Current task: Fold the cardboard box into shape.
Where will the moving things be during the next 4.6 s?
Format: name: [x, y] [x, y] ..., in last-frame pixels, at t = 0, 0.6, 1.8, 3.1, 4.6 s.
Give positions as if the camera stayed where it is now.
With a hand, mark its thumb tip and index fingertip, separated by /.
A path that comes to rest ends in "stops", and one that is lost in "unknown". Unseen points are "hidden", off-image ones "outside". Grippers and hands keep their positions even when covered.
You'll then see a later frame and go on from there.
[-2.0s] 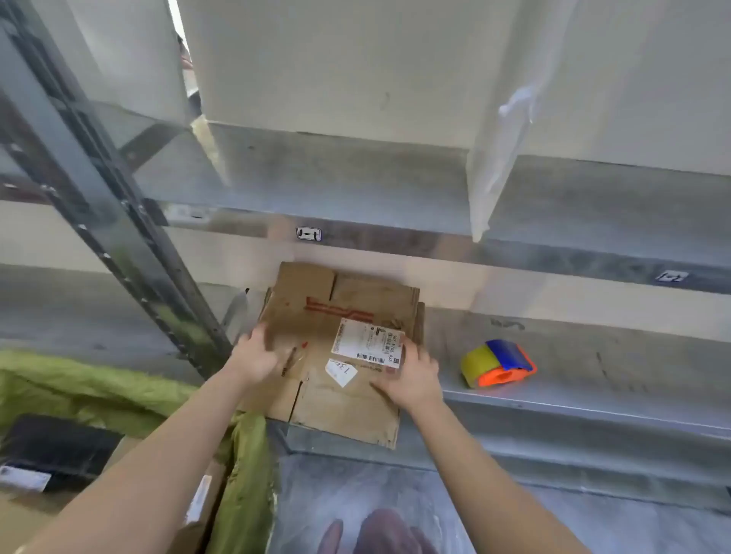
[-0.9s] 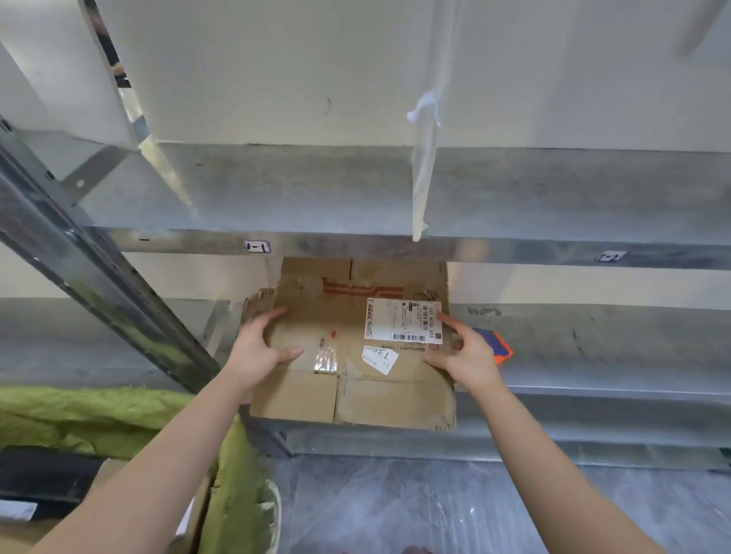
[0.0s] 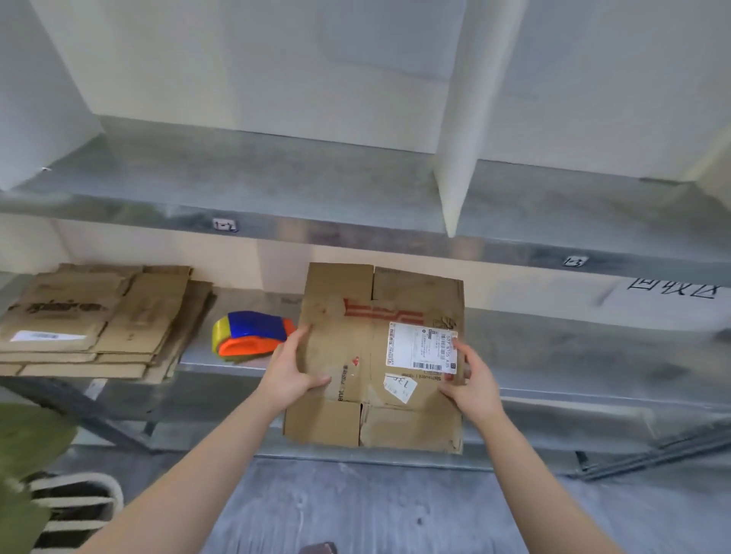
brown cardboard box with white shipping label: [378, 356] [412, 327] [432, 329] [441, 344] [422, 330]
left hand: [333, 381]/[309, 327] [400, 320]/[363, 276] [405, 331]/[392, 278] [425, 351]/[424, 297] [350, 336]/[345, 308]
right hand: [440, 389]/[449, 343] [454, 342]/[495, 290] [482, 344]/[507, 302] [482, 352]/[495, 307] [407, 318]/[403, 293]

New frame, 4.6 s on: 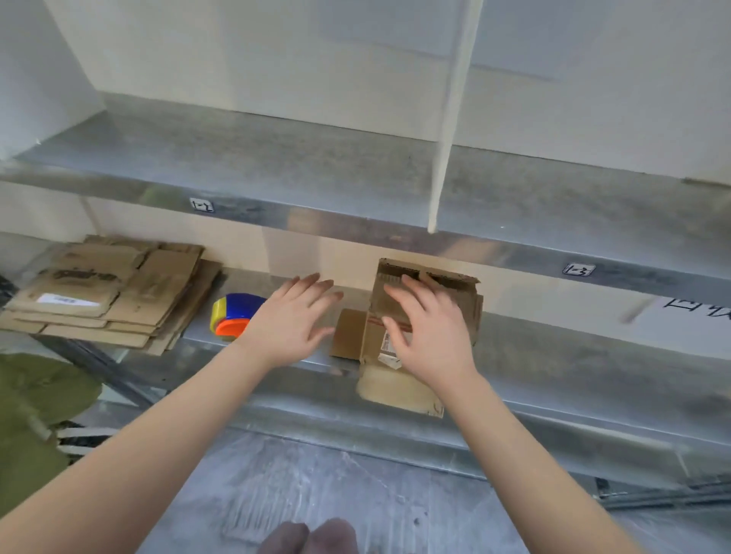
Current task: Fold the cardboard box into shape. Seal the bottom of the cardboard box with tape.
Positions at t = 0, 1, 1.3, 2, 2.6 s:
blue and orange tape dispenser: [238, 315] [258, 311] [251, 316] [247, 326] [244, 283]
left hand: [331, 329]/[333, 299] [261, 324]/[271, 303] [251, 326]/[265, 307] [248, 335]/[262, 309] [237, 289]/[263, 271]
right hand: [389, 316]/[390, 289] [301, 335]/[314, 313] [300, 338]/[314, 318] [292, 354]/[307, 331] [313, 308]/[327, 291]

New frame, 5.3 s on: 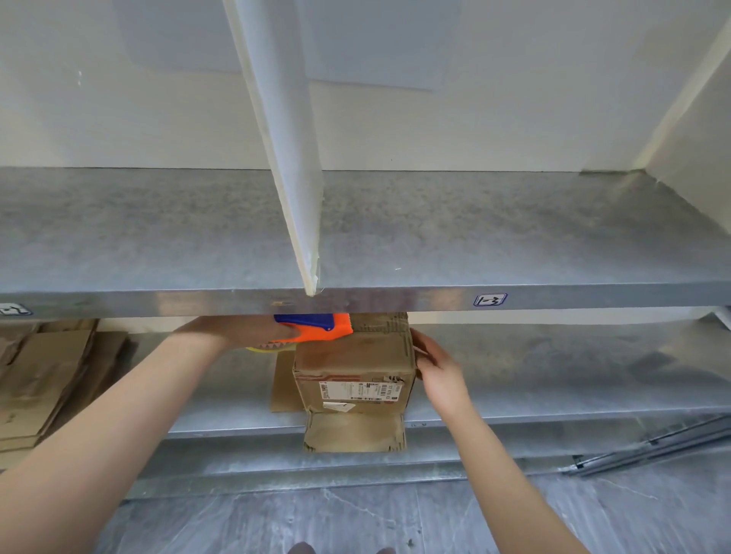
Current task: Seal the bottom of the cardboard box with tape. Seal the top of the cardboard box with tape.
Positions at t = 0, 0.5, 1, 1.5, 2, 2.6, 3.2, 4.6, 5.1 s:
brown cardboard box with white shipping label: [354, 371] [355, 366] [351, 363] [348, 362] [347, 363] [345, 364] [348, 362] [345, 368] [338, 370]
blue and orange tape dispenser: [304, 329] [302, 330] [215, 343] [218, 345] [208, 340] [168, 359] [246, 361] [209, 383] [196, 385]
left hand: [303, 336]/[306, 327] [303, 335]/[301, 331] [215, 367]/[225, 314] [212, 366]/[228, 319] [199, 360]/[215, 317] [167, 377]/[190, 334] [248, 371]/[251, 361] [223, 404]/[225, 360] [284, 354]/[285, 335]
right hand: [408, 352]/[401, 331] [373, 364]/[397, 311] [377, 365]/[393, 311] [376, 367]/[393, 314] [375, 367]/[391, 313] [377, 363]/[389, 312] [375, 365]/[387, 317] [370, 362]/[389, 315] [364, 370]/[385, 316]

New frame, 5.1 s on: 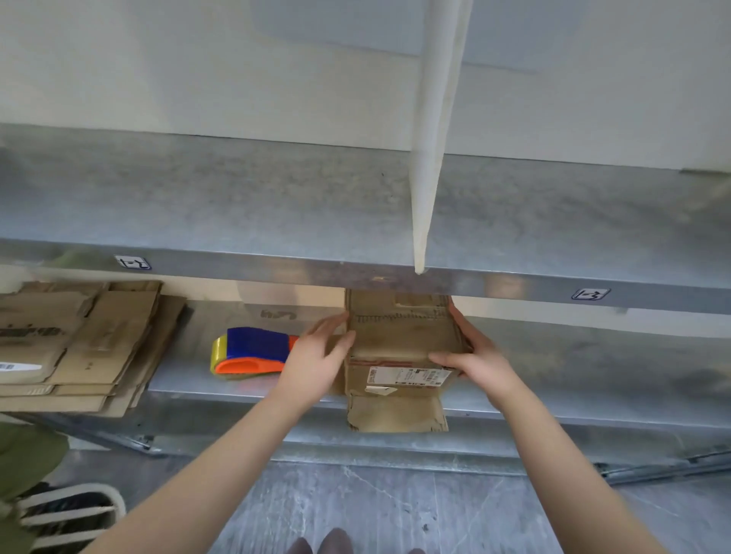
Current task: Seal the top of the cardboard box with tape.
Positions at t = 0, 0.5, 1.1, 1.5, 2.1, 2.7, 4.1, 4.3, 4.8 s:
brown cardboard box with white shipping label: [400, 352] [397, 352] [409, 355] [408, 367] [403, 351] stops
blue and orange tape dispenser: [254, 352] [254, 352] [254, 352] [254, 352] [254, 352] [254, 352] [254, 353] [234, 351] [235, 344]
left hand: [351, 331]/[349, 313] [364, 340]/[349, 308] [376, 335]/[374, 304] [409, 395]/[381, 337] [398, 376]/[406, 346] [253, 389]/[247, 351] [248, 369]/[258, 337] [222, 365]/[240, 332] [219, 360]/[242, 319]
right hand: [426, 354]/[447, 304] [421, 348]/[438, 305] [443, 342]/[447, 317] [416, 379]/[443, 335] [411, 374]/[416, 332] [299, 396]/[292, 361] [308, 375]/[321, 350] [296, 367]/[308, 345] [298, 357]/[290, 360]

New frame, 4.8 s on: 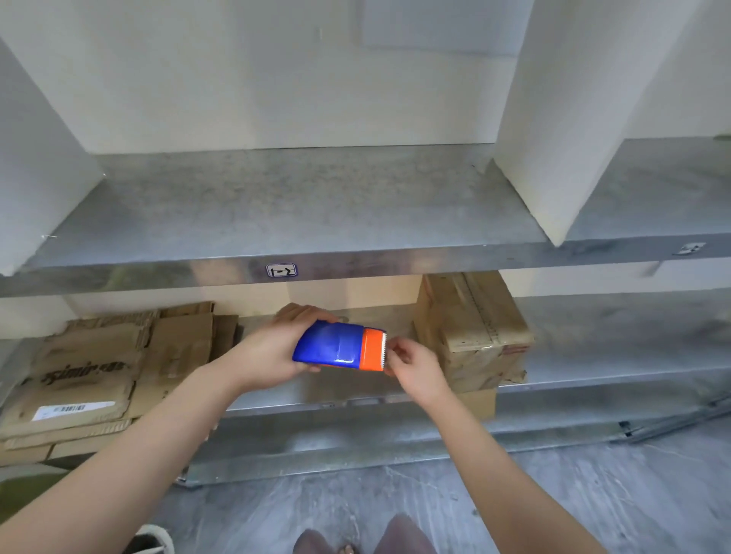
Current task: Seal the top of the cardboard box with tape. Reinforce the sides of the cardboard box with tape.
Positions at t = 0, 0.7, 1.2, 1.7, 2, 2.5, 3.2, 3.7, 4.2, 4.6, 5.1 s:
blue and orange tape dispenser: [333, 347] [362, 352] [367, 364] [377, 352] [388, 348] [362, 349] [353, 364] [337, 362] [317, 372] stops
left hand: [320, 365]/[336, 322] [359, 387]/[360, 331] [372, 389]/[362, 340] [389, 374]/[367, 324] [394, 370]/[382, 322] [367, 371]/[359, 321] [350, 383]/[360, 334] [344, 379]/[340, 348] [390, 376]/[374, 337] [467, 371]/[442, 328] [455, 358]/[451, 331]
right hand: [385, 353]/[379, 357] [589, 332]/[589, 340] [557, 337]/[558, 343] [513, 368]/[514, 360] [507, 336]/[507, 302] [493, 346]/[492, 318] [492, 348]/[491, 317] [492, 348]/[492, 316] [491, 344]/[489, 315] [500, 356]/[497, 321] [506, 358]/[507, 327]

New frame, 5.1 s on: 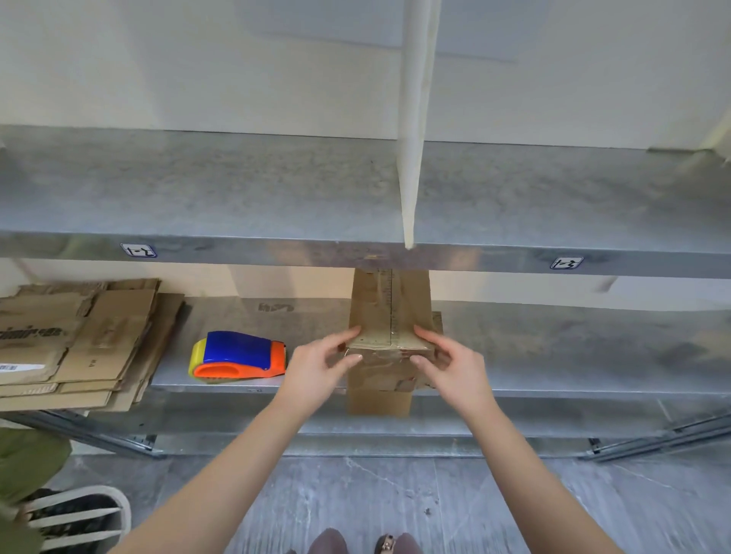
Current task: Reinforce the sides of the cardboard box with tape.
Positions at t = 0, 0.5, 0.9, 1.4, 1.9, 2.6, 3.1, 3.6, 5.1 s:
brown cardboard box with white shipping label: [391, 337] [393, 337] [392, 337] [406, 342] [408, 348] [395, 336] [379, 334] stops
left hand: [358, 354]/[360, 327] [340, 359]/[368, 330] [370, 356]/[370, 328] [377, 332]/[364, 270] [381, 380]/[359, 338] [390, 359]/[354, 324] [363, 366]/[353, 335] [284, 379]/[281, 341] [242, 366]/[254, 340]
right hand: [411, 359]/[415, 329] [431, 365]/[417, 327] [414, 359]/[415, 328] [396, 365]/[443, 316] [429, 379]/[437, 340] [400, 362]/[424, 324] [403, 370]/[405, 318] [344, 382]/[341, 343] [286, 380]/[303, 356]

